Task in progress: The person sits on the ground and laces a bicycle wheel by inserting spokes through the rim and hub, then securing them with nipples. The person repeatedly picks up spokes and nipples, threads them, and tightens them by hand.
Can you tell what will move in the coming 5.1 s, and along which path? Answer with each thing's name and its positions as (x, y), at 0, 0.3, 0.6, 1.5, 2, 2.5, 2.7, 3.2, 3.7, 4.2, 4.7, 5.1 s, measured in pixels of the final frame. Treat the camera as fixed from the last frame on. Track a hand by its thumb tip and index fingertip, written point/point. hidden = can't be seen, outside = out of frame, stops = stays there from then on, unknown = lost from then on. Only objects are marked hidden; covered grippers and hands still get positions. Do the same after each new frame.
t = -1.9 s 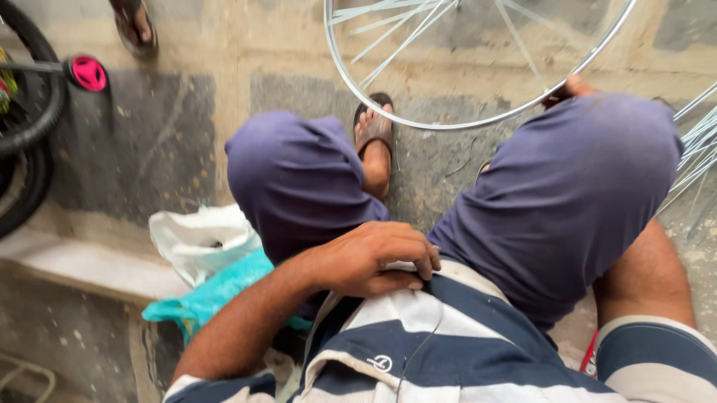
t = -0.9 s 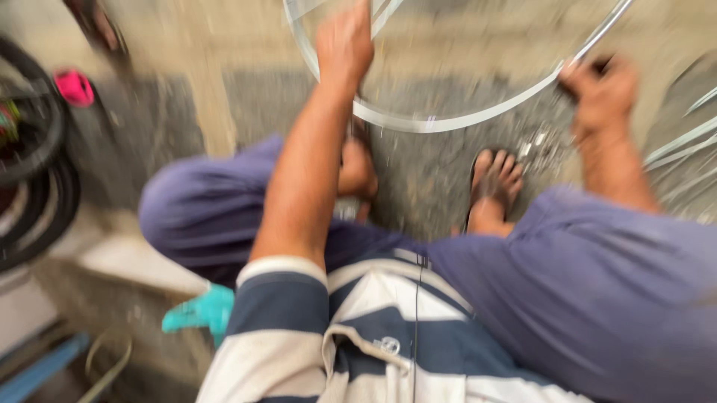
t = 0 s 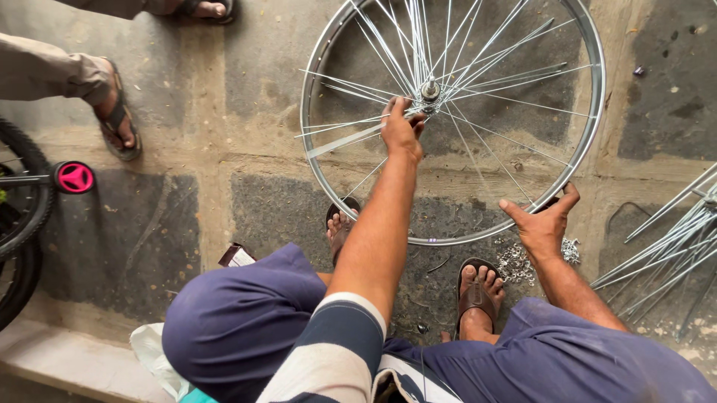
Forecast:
silver spoked bicycle wheel: (439, 94) (439, 100) (441, 105) (465, 116) (459, 126) (461, 121) (460, 120) (441, 125) (428, 135) (431, 137) stops
small metal spoke nipple: hidden hidden hidden hidden hidden hidden hidden hidden (553, 242) (548, 239) (538, 239) (538, 238)
left hand: (399, 99)/(401, 97) (407, 105)/(414, 101) (372, 130)/(376, 135) (507, 228)/(504, 230) (516, 226)/(513, 229) (517, 224)/(515, 228) (514, 224)/(512, 227) (520, 223)/(520, 228) (530, 216)/(530, 221) stops
right hand: (505, 203)/(565, 185) (509, 204)/(572, 182) (510, 204)/(574, 178) (586, 193)/(608, 170) (539, 255)/(539, 251) (544, 251)/(548, 250) (562, 239)/(557, 236) (542, 239)/(545, 237) (564, 249)/(565, 239) (554, 247)/(557, 235) (545, 240)/(560, 237) (542, 234)/(559, 234)

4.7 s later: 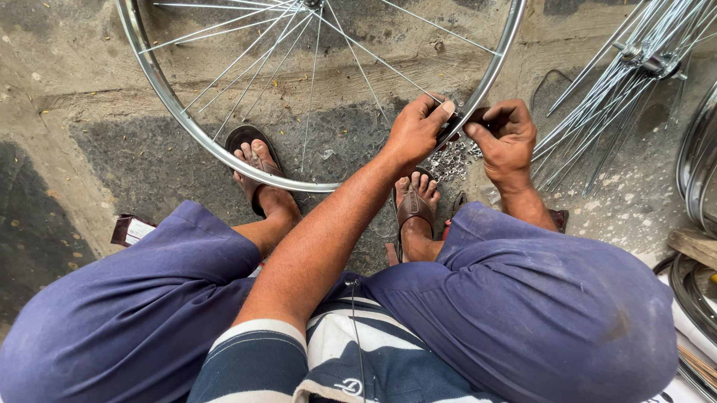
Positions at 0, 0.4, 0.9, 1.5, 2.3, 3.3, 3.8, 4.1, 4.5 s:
silver spoked bicycle wheel: (314, 6) (316, 8) (313, 38) (318, 58) (313, 45) (316, 15) (326, 8) (323, 17) (324, 28)
left hand: (451, 105)/(452, 108) (452, 105)/(453, 110) (453, 102)/(442, 112) (456, 100)/(447, 104) (453, 101)/(448, 101) (451, 95)/(442, 102) (406, 118)/(390, 107) (432, 106)/(430, 109) (446, 100)/(438, 110)
right hand: (470, 124)/(486, 118) (467, 118)/(485, 114) (467, 120)/(474, 115) (450, 142)/(455, 140) (465, 132)/(455, 130) (470, 115)/(472, 103) (492, 78)/(495, 68) (497, 97)/(502, 84) (461, 125)/(471, 114)

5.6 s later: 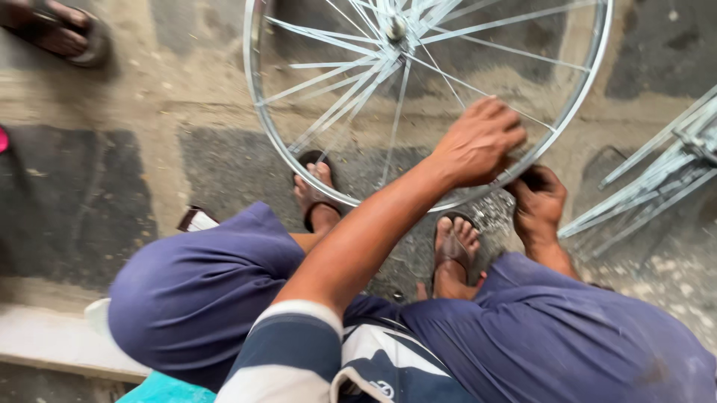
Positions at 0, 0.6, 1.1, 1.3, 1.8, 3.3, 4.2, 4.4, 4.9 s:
silver spoked bicycle wheel: (408, 38) (397, 41) (396, 45) (398, 45) (396, 38) (408, 65) (482, 85) stops
left hand: (507, 152)/(506, 142) (510, 166)/(514, 150) (509, 168)/(514, 156) (505, 168)/(516, 155) (514, 163)/(520, 148) outside outside outside (519, 131)/(525, 116)
right hand: (512, 175)/(517, 167) (510, 176)/(517, 167) (506, 179)/(514, 171) (503, 182)/(516, 170) (511, 181)/(522, 162) (541, 201)/(535, 192) outside outside (515, 170)/(533, 160)

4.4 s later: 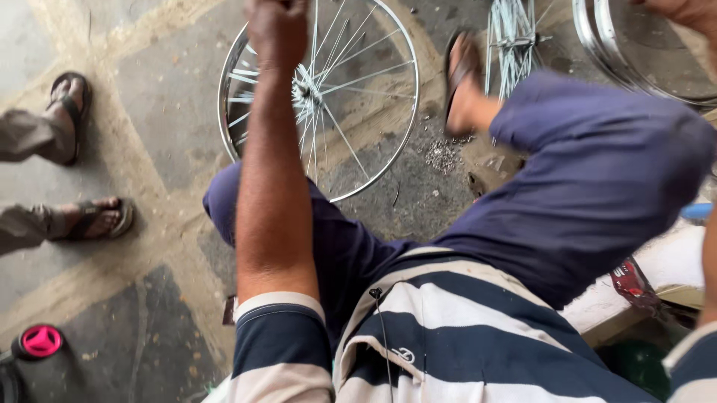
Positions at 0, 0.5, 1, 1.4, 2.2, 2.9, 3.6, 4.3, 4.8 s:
silver spoked bicycle wheel: (310, 92) (310, 92) (259, 107) (261, 104) (277, 97) (262, 101) (267, 108) (285, 109) (283, 110)
left hand: outside/(293, 1) (372, 119)/(369, 110) (377, 130)/(381, 127) (333, 151)/(304, 146) (290, 146)/(288, 139) (337, 144)/(343, 147) (277, 137)/(283, 131) (334, 171)/(335, 183) (370, 172)/(370, 173)
right hand: (578, 31)/(580, 20) (401, 145)/(410, 134) (367, 165)/(374, 153) (366, 166)/(377, 156) (385, 154)/(396, 149) (358, 188)/(345, 159) (365, 196)/(355, 185) (364, 191)/(360, 186) (360, 209)/(358, 201)

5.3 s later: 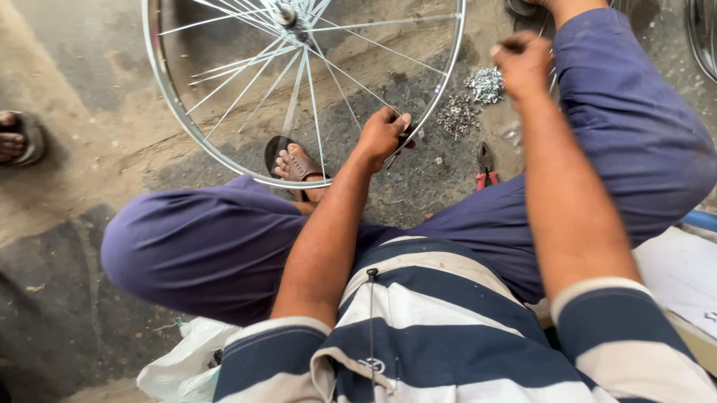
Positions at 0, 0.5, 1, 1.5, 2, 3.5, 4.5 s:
silver spoked bicycle wheel: (294, 25) (292, 14) (292, 14) (291, 10) (295, 6) (297, 24) (293, 41)
small metal spoke nipple: hidden hidden hidden hidden (491, 70) (436, 113) hidden
left hand: (409, 114)/(407, 122) (419, 105)/(419, 112) (420, 104)/(421, 108) (421, 103)/(422, 106) (424, 97)/(424, 100) (420, 93)/(426, 105) (423, 107)/(426, 97)
right hand: (490, 54)/(496, 46) (457, 108)/(462, 103) (478, 101)/(478, 95) (461, 98)/(464, 101) (500, 66)/(498, 60) (434, 111)/(447, 102) (444, 110)/(445, 97)

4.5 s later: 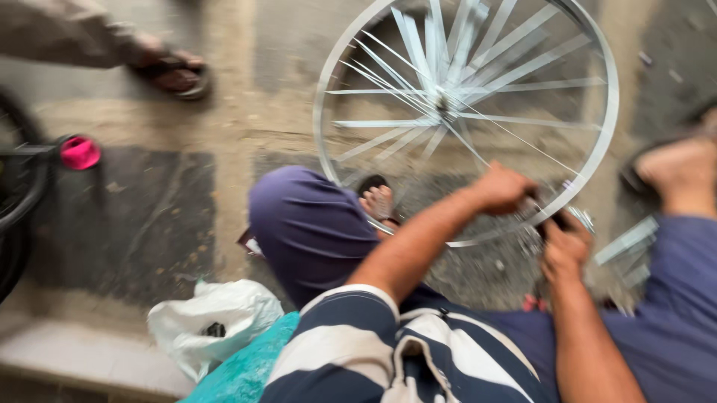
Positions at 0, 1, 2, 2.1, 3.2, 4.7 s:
silver spoked bicycle wheel: (450, 109) (448, 106) (449, 106) (451, 104) (453, 116) (448, 131)
left hand: (527, 203)/(532, 197) (540, 211)/(537, 211) (544, 206)/(538, 207) (545, 204)/(541, 204) (408, 33)/(403, 29) (385, 45)/(382, 30)
right hand: (544, 215)/(548, 205) (547, 221)/(553, 215) (545, 216)/(548, 212) (545, 214)/(551, 211) (567, 228)/(557, 221) (567, 240)/(554, 234)

